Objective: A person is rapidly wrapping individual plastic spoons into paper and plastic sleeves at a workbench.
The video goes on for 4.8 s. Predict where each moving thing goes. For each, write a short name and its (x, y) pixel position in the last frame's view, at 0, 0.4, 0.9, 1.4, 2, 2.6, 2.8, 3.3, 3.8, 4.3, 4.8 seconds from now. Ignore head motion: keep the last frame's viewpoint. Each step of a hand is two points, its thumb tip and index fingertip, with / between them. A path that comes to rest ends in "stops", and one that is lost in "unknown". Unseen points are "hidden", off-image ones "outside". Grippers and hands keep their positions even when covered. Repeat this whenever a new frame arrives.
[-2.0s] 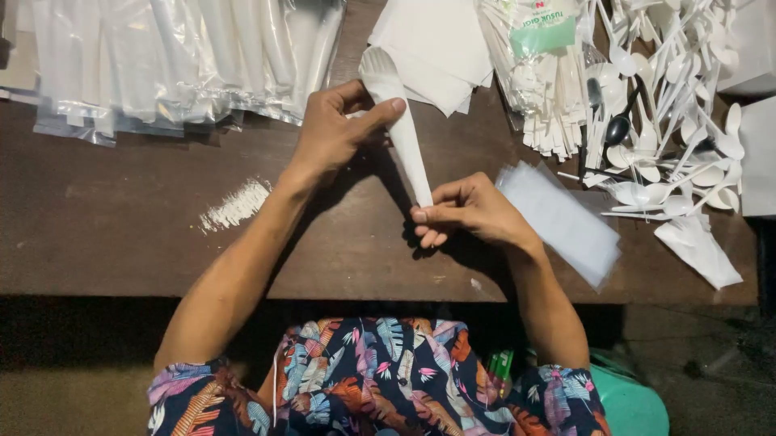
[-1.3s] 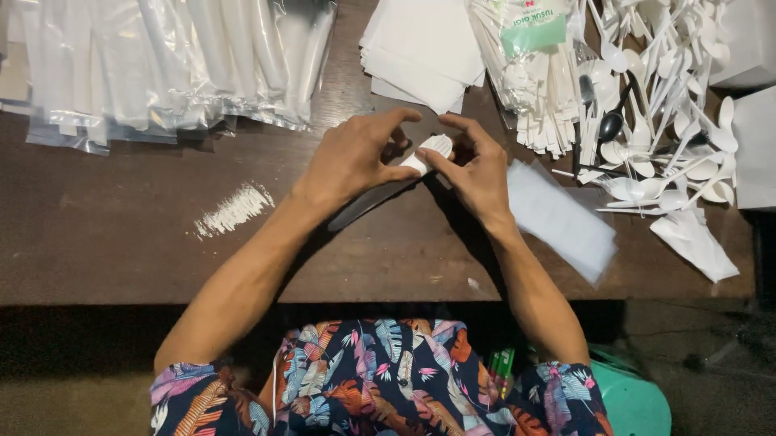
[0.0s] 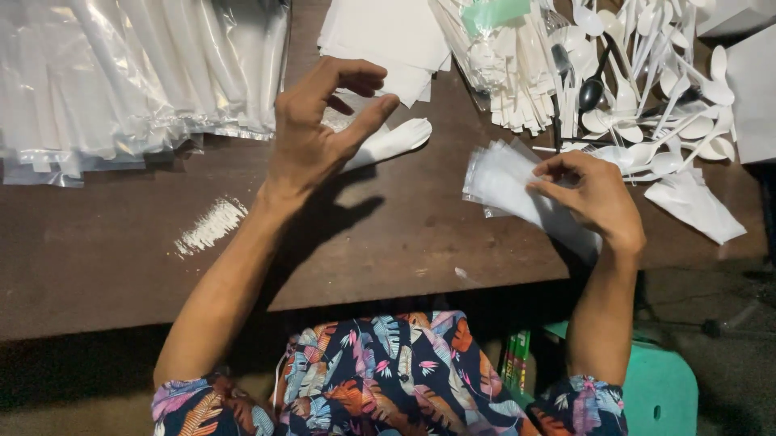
napkin-wrapped plastic cutlery: (373, 149) (373, 149) (373, 149) (373, 149) (373, 149) (373, 149) (344, 159) (349, 160) (350, 169) (462, 111) (453, 128)
clear plastic sleeve: (529, 194) (443, 182) (373, 110) (341, 151) (326, 111) (256, 135) (256, 135) (260, 137) (251, 138) (263, 138) (296, 136)
left hand: (394, 101)/(380, 75) (439, 196)/(434, 107) (340, 100)/(330, 77) (404, 142)/(391, 110) (350, 95)/(339, 84) (330, 111)/(332, 105) (328, 110)/(330, 103) (330, 109)/(332, 102) (328, 111)/(328, 105) (336, 118)/(338, 107) (352, 118)/(347, 112)
right hand: (531, 188)/(537, 175) (468, 191)/(467, 160) (470, 90)/(467, 84) (427, 123)/(434, 127) (421, 109)/(417, 97) (378, 154)/(366, 114) (375, 152)/(357, 116) (381, 157)/(380, 143) (383, 167)/(378, 157) (507, 126)/(501, 106) (496, 142)/(489, 122)

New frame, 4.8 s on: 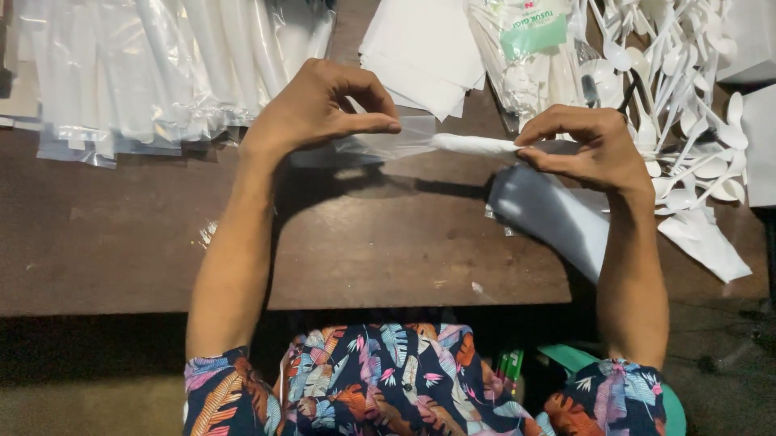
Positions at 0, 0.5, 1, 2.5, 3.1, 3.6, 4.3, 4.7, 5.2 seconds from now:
napkin-wrapped plastic cutlery: (491, 147) (481, 141) (438, 143) (370, 145) (384, 156) (387, 161) (385, 161) (386, 161) (396, 165)
clear plastic sleeve: (366, 143) (366, 141) (371, 153) (367, 147) (381, 155) (383, 159) (381, 159) (382, 159) (392, 161)
paper-wrapped toothpick: hidden hidden hidden hidden hidden (567, 102) (604, 98) (630, 85) (497, 113)
left hand: (398, 128)/(393, 122) (399, 128)/(389, 116) (411, 149)/(415, 117) (409, 119)/(396, 108) (417, 135)/(418, 117) (421, 133)/(423, 121) (419, 134)/(421, 117) (419, 132)/(420, 115) (429, 138)/(431, 115)
right hand: (527, 164)/(522, 144) (516, 157)/(513, 139) (468, 149)/(459, 120) (441, 122)/(442, 113) (542, 122)/(551, 122) (581, 108)/(581, 98) (620, 78)/(644, 73) (677, 67)/(683, 69) (526, 94)/(553, 86)

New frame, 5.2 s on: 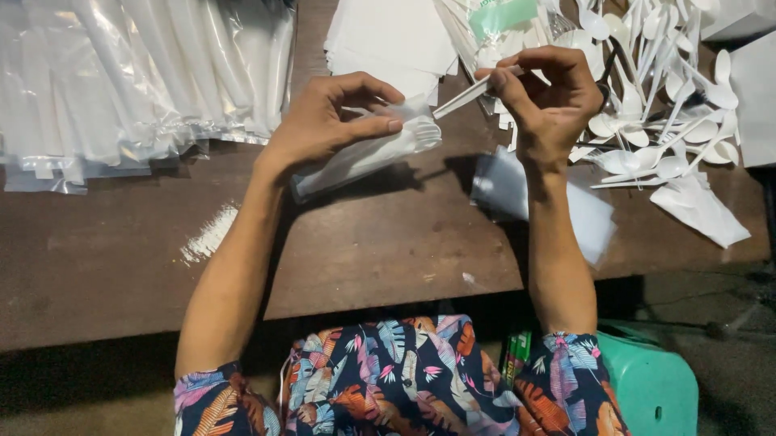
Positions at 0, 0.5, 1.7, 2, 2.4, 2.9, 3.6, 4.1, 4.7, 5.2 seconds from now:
napkin-wrapped plastic cutlery: (369, 159) (370, 156) (382, 163) (386, 160) (410, 145) (442, 108) (438, 113) (421, 116) (156, 70) (59, 77)
clear plastic sleeve: (365, 155) (365, 155) (373, 159) (377, 157) (400, 144) (431, 111) (426, 112) (417, 115) (151, 74) (53, 84)
paper-wrapped toothpick: (468, 94) (429, 106) (401, 130) hidden hidden hidden hidden hidden hidden hidden
left hand: (400, 127)/(400, 103) (404, 125)/(405, 105) (403, 110)/(405, 110) (403, 104)/(405, 105) (409, 93)/(410, 91) (418, 124)/(417, 81) (417, 126)/(422, 104) (398, 117)/(396, 98) (124, 125)/(125, 118) (25, 126)/(6, 122)
right hand: (495, 71)/(521, 60) (459, 83)/(477, 79) (435, 97)/(442, 82) (446, 91)/(443, 63) (441, 96)/(457, 67) (466, 74)/(512, 19) (466, 55)/(495, 2) (475, 61)/(482, 47) outside outside

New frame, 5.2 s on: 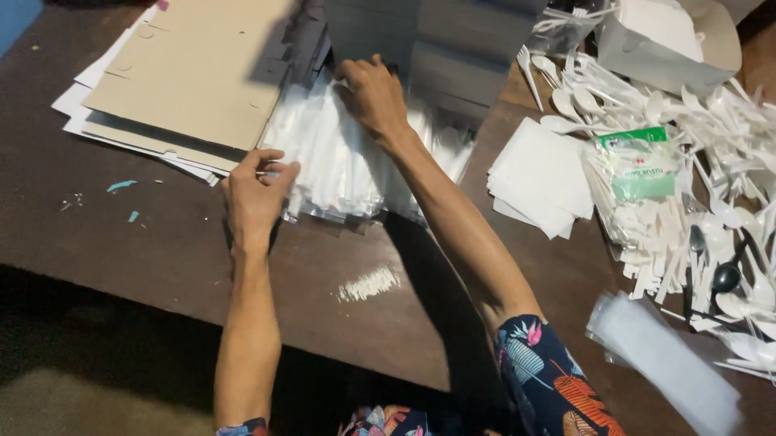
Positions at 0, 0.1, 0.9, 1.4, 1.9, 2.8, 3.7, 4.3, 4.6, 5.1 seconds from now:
white paper napkin: (540, 173) (540, 173) (566, 176) (580, 190) (602, 194) (527, 286) (520, 296) stops
left hand: (295, 167)/(285, 162) (295, 164)/(283, 159) (523, 197)/(538, 179) (544, 198)/(554, 165) (573, 183)/(579, 172) (515, 329)/(525, 257) (497, 349)/(504, 256) (653, 302)/(681, 277) (716, 240)/(730, 230) (695, 215)/(715, 206)
right hand: (337, 87)/(341, 77) (338, 87)/(346, 76) (564, 210)/(569, 197) (594, 196)/(593, 186) (610, 206)/(634, 186) (535, 324)/(544, 273) (543, 352)/(557, 285) (775, 336)/(774, 323) outside outside

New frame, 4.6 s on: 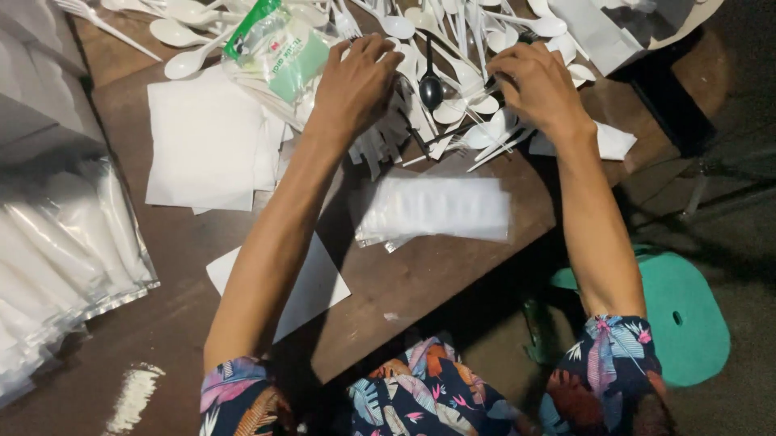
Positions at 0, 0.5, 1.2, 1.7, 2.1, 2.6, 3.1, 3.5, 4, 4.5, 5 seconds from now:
white plastic spoon: hidden (466, 38) outside outside outside outside outside outside outside (241, 148) (231, 213)
white plastic fork: hidden hidden hidden hidden hidden hidden hidden outside (340, 55) (233, 170) (230, 217)
left hand: (393, 77)/(397, 58) (379, 58)/(386, 35) outside outside (479, 18)/outside outside (420, 10)/outside outside (360, 64)/(331, 58) (251, 188)/(209, 160) (249, 237)/(211, 211)
right hand: (503, 81)/(489, 69) (470, 53)/(468, 46) (536, 33)/(536, 21) (548, 22)/(546, 14) (544, 24)/(542, 13) (540, 28)/(538, 16) (527, 33)/(526, 20) (525, 32)/(520, 18) (436, 52)/(433, 37) (283, 193)/(275, 178) (293, 230)/(279, 221)

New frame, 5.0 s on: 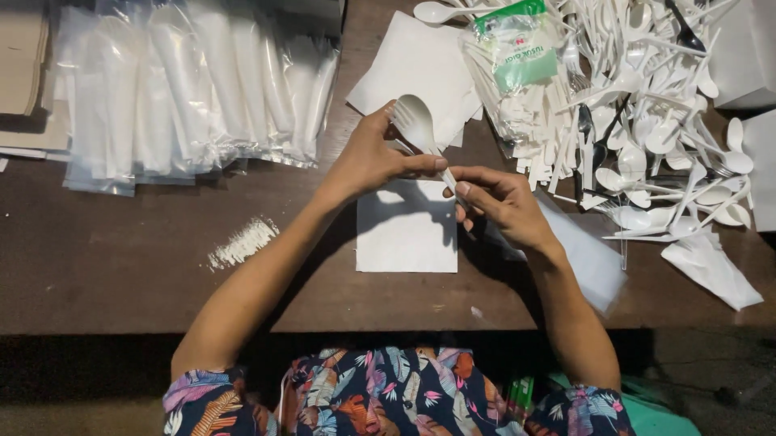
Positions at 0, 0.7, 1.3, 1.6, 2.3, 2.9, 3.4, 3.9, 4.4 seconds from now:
white plastic spoon: (429, 144) (410, 150) (416, 154) (418, 152) (415, 158) (407, 166) (400, 216) (406, 210) (379, 188)
white plastic fork: (426, 147) (410, 154) (417, 155) (419, 153) (414, 160) (406, 168) (398, 218) (403, 213) (377, 192)
left hand: (442, 171)/(419, 133) (439, 160)/(415, 138) (387, 127)/(406, 129) (392, 132)/(396, 119) (397, 126)/(396, 119) (386, 144)/(383, 129) (386, 183)/(380, 180) (383, 178)/(372, 172) (385, 177)/(373, 174)
right hand: (460, 188)/(450, 174) (441, 189)/(438, 170) (451, 183)/(449, 166) (447, 185)/(448, 169) (434, 201)/(442, 187) (437, 207)/(439, 198) (447, 192)/(453, 169) (446, 188)/(459, 164) (395, 243)/(392, 220)

